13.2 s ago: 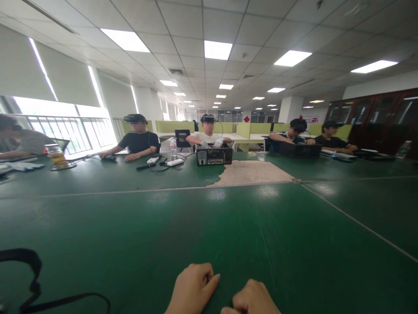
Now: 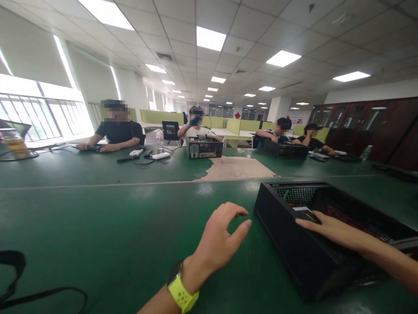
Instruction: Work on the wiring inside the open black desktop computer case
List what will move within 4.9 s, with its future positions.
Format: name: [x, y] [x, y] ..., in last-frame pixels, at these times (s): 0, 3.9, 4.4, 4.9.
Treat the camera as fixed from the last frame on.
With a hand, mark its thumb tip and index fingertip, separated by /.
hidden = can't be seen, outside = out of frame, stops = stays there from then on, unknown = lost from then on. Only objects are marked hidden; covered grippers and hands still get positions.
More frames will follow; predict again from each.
open black computer case with red card: [330, 237] [213, 262] [202, 152] [202, 152]
right hand: [308, 216]/[306, 214] outside/[237, 310] [212, 223]/[211, 217] [216, 297]/[214, 301]

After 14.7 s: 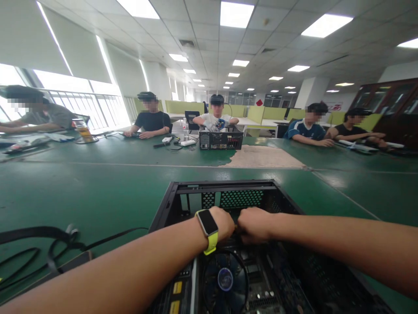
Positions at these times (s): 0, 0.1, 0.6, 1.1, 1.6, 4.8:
open black computer case: [235, 262] [235, 262] [235, 262] [232, 207] [233, 141] [233, 141]
right hand: [246, 239]/[247, 235] [247, 238]/[248, 235] [249, 241]/[247, 233] [254, 218]/[247, 204] [244, 244]/[255, 262] [260, 223]/[255, 219]

